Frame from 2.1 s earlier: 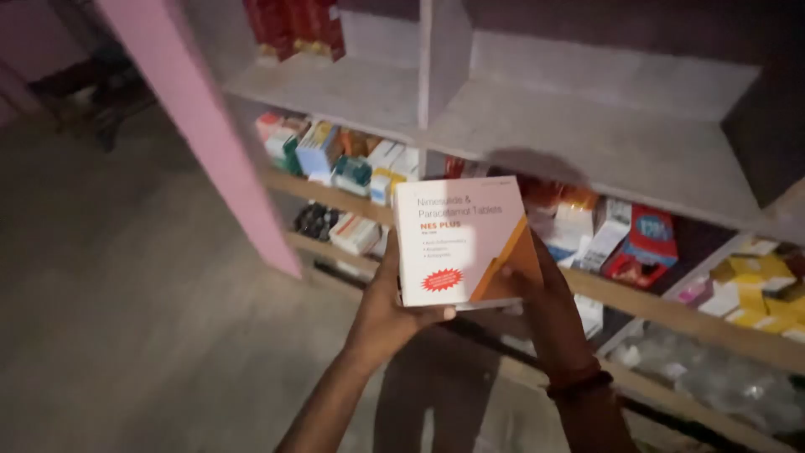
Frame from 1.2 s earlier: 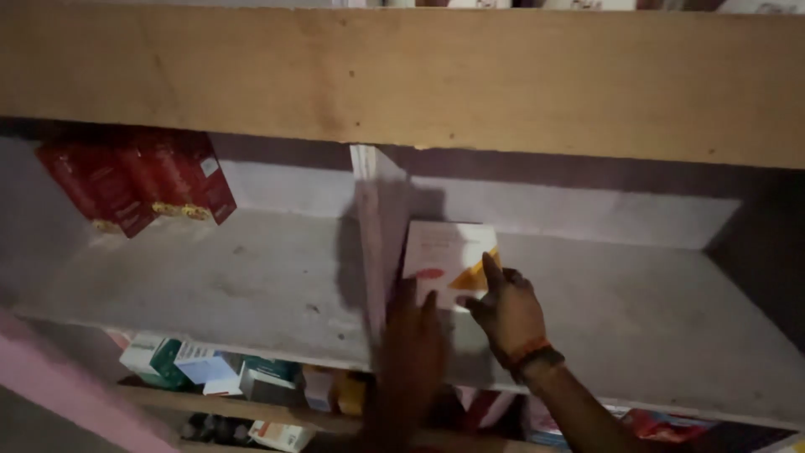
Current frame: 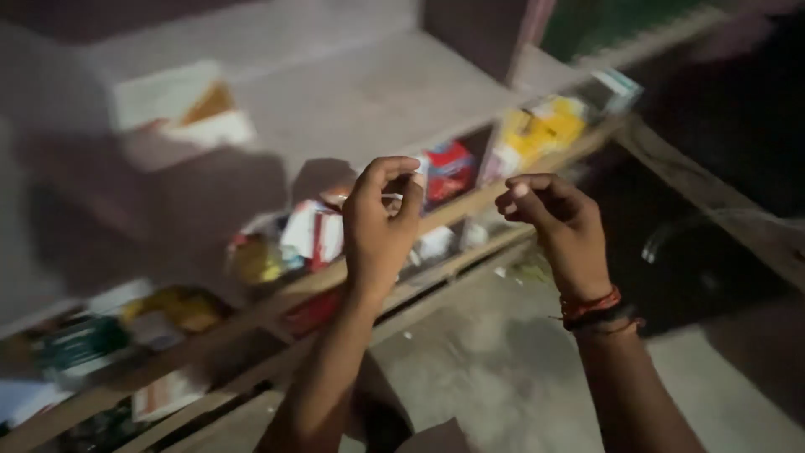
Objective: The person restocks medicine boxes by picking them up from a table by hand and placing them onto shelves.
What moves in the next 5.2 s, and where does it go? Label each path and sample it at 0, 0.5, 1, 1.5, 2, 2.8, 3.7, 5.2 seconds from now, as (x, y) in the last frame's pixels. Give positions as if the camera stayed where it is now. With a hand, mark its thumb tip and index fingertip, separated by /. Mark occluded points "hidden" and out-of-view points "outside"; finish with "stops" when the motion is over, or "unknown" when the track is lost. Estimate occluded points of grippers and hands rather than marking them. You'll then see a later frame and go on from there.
left hand: (418, 180)/(413, 167) outside unknown
right hand: (520, 190)/(509, 184) outside unknown

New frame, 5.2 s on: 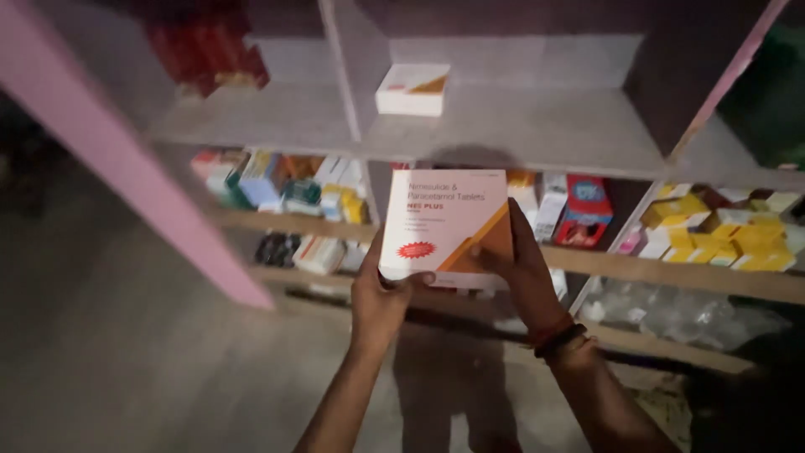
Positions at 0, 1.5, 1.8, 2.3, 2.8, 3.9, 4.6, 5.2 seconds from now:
white and orange medicine box: (448, 226) (485, 81) (430, 54) stops
left hand: (415, 279)/(396, 221) (479, 104)/(475, 94) (443, 116)/(440, 111) (320, 323)/(317, 316) outside unknown
right hand: (476, 252)/(498, 196) (507, 87)/(526, 59) (494, 100)/(490, 102) (360, 264)/(352, 266) outside unknown

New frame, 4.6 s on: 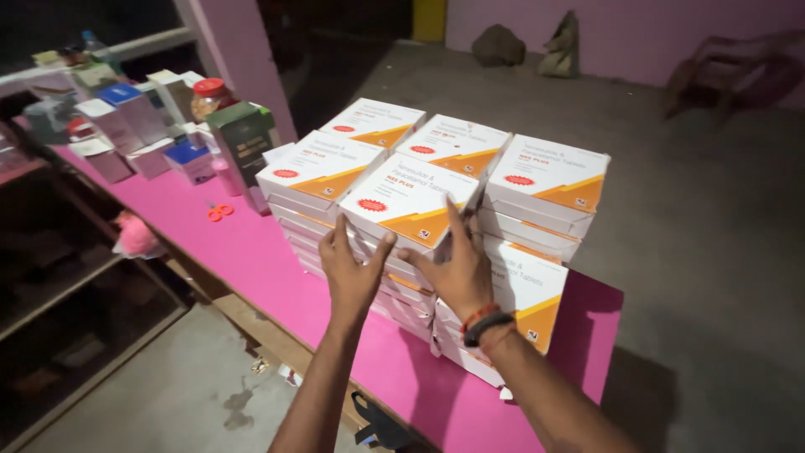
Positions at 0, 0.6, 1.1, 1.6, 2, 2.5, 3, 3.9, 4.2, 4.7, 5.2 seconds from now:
white and orange medicine box: (409, 203) (448, 251) (747, 376) outside outside hidden hidden hidden hidden hidden hidden
left hand: (392, 240)/(339, 219) (393, 267)/(372, 268) (682, 371)/(646, 329) outside outside unknown
right hand: (399, 257)/(450, 197) (468, 322)/(491, 258) outside outside unknown

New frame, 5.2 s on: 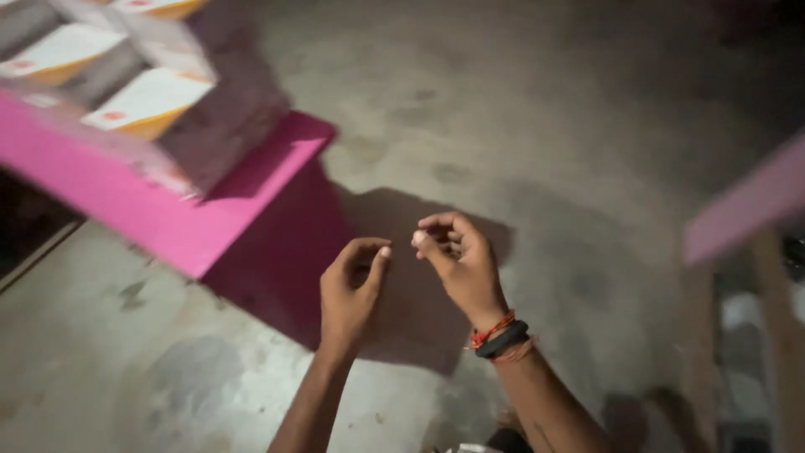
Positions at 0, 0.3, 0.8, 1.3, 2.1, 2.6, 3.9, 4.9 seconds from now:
white and orange medicine box: hidden outside outside (219, 3) (233, 40) (404, 117) outside outside
left hand: (386, 251)/(388, 246) (260, 241)/(260, 234) (190, 133)/(185, 125) (248, 100)/(241, 89) (238, 85)/(253, 78) (392, 153)/(411, 127) outside outside
right hand: (419, 237)/(422, 228) (303, 213)/(310, 198) (232, 68)/(264, 7) (255, 69)/(271, 34) (265, 116)/(306, 75) (431, 179)/(482, 163) outside outside

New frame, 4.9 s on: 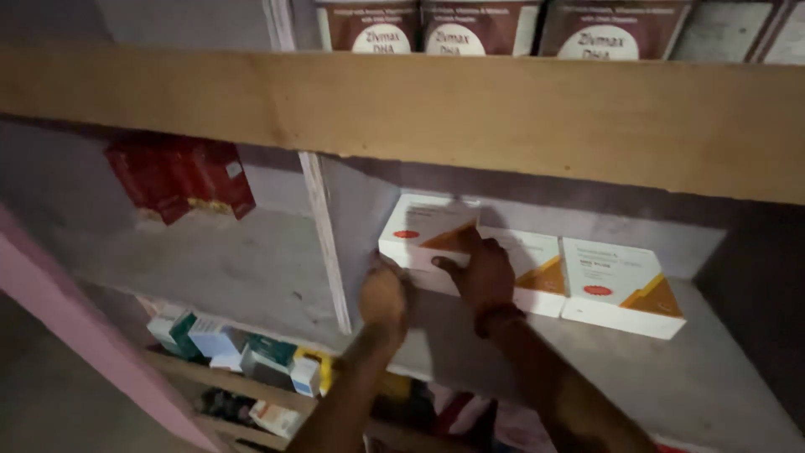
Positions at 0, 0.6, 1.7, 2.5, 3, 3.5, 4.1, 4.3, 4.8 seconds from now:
white and orange medicine box: (430, 230) (432, 213) stops
left hand: (399, 266)/(378, 249) (396, 326)/(402, 311) unknown
right hand: (436, 263)/(463, 231) (451, 282)/(460, 276) unknown

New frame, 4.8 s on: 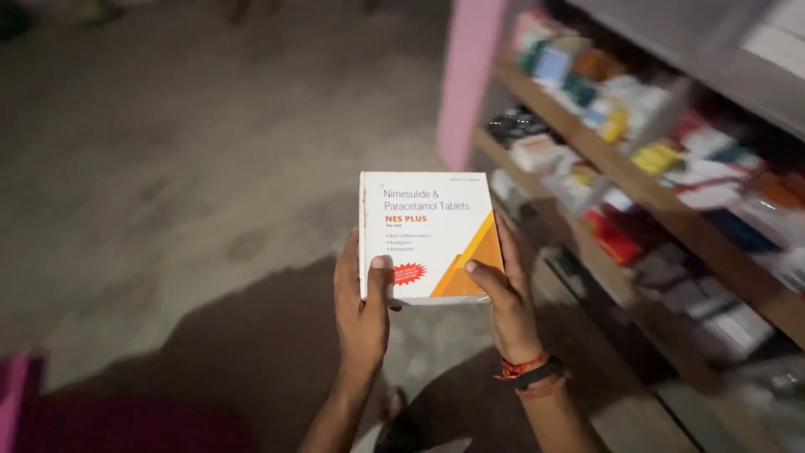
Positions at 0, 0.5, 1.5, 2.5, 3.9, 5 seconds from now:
white and orange medicine box: (430, 237) (688, 95) outside outside hidden hidden
white and orange medicine box: outside outside outside outside outside (51, 452)
left hand: (376, 258)/(361, 231) (627, 108)/(624, 90) outside (760, 42)/(754, 48) outside outside
right hand: (473, 264)/(490, 211) (704, 154)/(739, 133) outside outside (48, 392)/(47, 375) outside/(50, 402)

